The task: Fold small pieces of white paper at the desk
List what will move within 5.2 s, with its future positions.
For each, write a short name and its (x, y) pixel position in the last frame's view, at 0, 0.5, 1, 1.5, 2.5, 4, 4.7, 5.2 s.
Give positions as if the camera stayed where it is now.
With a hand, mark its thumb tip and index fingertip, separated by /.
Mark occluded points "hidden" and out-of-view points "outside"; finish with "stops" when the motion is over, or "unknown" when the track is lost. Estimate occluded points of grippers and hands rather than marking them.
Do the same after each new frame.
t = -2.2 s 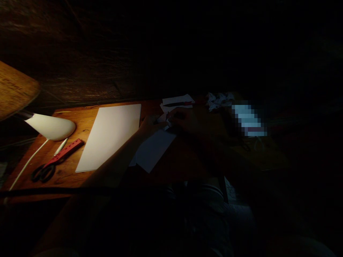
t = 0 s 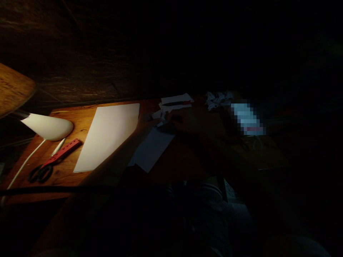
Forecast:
small creased white paper: (160, 117) (159, 119) (161, 119) (161, 118) (160, 119) (162, 121) (164, 126) (164, 127)
right hand: (170, 122)/(168, 123) (163, 124)/(162, 118) (165, 120)/(166, 119) (165, 116)/(169, 117) (166, 122)/(167, 116) (162, 121)/(168, 122) stops

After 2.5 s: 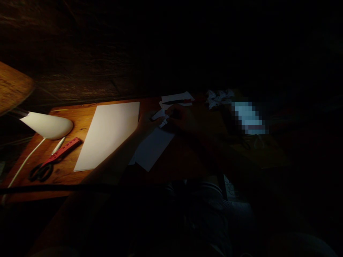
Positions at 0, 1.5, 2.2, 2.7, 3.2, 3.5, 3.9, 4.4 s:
small creased white paper: (161, 117) (162, 119) (164, 125) (164, 125) (164, 124) (164, 124) (162, 124) (164, 121)
left hand: (166, 118)/(162, 119) (167, 120)/(160, 123) (167, 120)/(162, 123) (167, 121)/(162, 124) (165, 119)/(162, 122) (167, 119)/(162, 123) (166, 123)/(158, 125) (166, 121)/(164, 120)
right hand: (166, 120)/(168, 114) (163, 119)/(168, 121) (165, 118)/(168, 121) (164, 118)/(168, 122) (166, 117)/(169, 120) (167, 117)/(171, 120) (162, 120)/(168, 122) (166, 114)/(171, 117)

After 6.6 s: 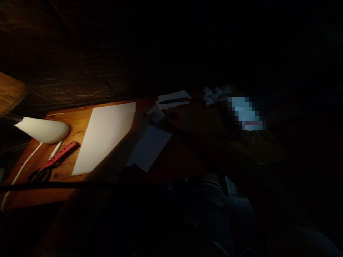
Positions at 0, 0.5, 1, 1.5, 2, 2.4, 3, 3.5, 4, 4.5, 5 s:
small creased white paper: (156, 114) (162, 121) (161, 120) (160, 121) (160, 121) (160, 122) (159, 120) (159, 119) stops
left hand: (157, 114)/(153, 115) (165, 120)/(159, 125) (164, 122)/(160, 125) (164, 120)/(158, 124) (163, 122)/(159, 123) (165, 122)/(158, 125) (163, 122)/(158, 123) (161, 120)/(159, 120) (165, 119)/(159, 123) stops
right hand: (162, 121)/(166, 121) (164, 114)/(168, 114) (164, 115)/(160, 114) (166, 117)/(165, 117) (165, 120)/(163, 117) (166, 119)/(165, 119) (166, 118)/(163, 119) (167, 118)/(164, 120) (167, 118)/(165, 120) (163, 119)/(163, 119) (161, 118)/(164, 120)

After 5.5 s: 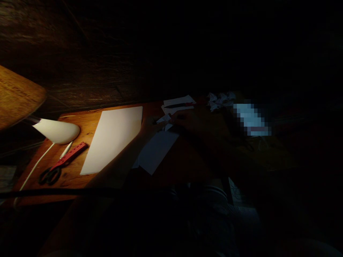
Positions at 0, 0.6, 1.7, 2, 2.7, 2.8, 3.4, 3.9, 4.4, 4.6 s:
left hand: (170, 123)/(164, 126) (169, 122)/(163, 125) (171, 122)/(162, 126) (168, 121)/(162, 124) (168, 130)/(166, 128) (168, 131)/(167, 129) (170, 126)/(167, 126) (171, 125)/(166, 128) (172, 129)/(166, 129) (172, 130)/(167, 131)

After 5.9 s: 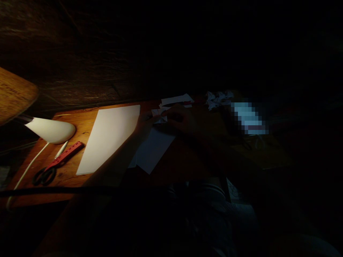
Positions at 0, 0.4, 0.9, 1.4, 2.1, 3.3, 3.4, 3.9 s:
small creased white paper: (160, 116) (160, 117) (163, 121) (163, 120) (162, 123) stops
left hand: (161, 116)/(161, 116) (164, 118)/(162, 117) (167, 123)/(160, 124) (166, 123)/(163, 123) (165, 125)/(163, 125) (168, 125)/(164, 126) stops
right hand: (168, 121)/(163, 116) (165, 119)/(164, 118) (165, 116)/(167, 117) (164, 116)/(169, 118) (165, 120)/(169, 114) (163, 119)/(166, 116) (162, 119)/(166, 120) (162, 121)/(173, 124)

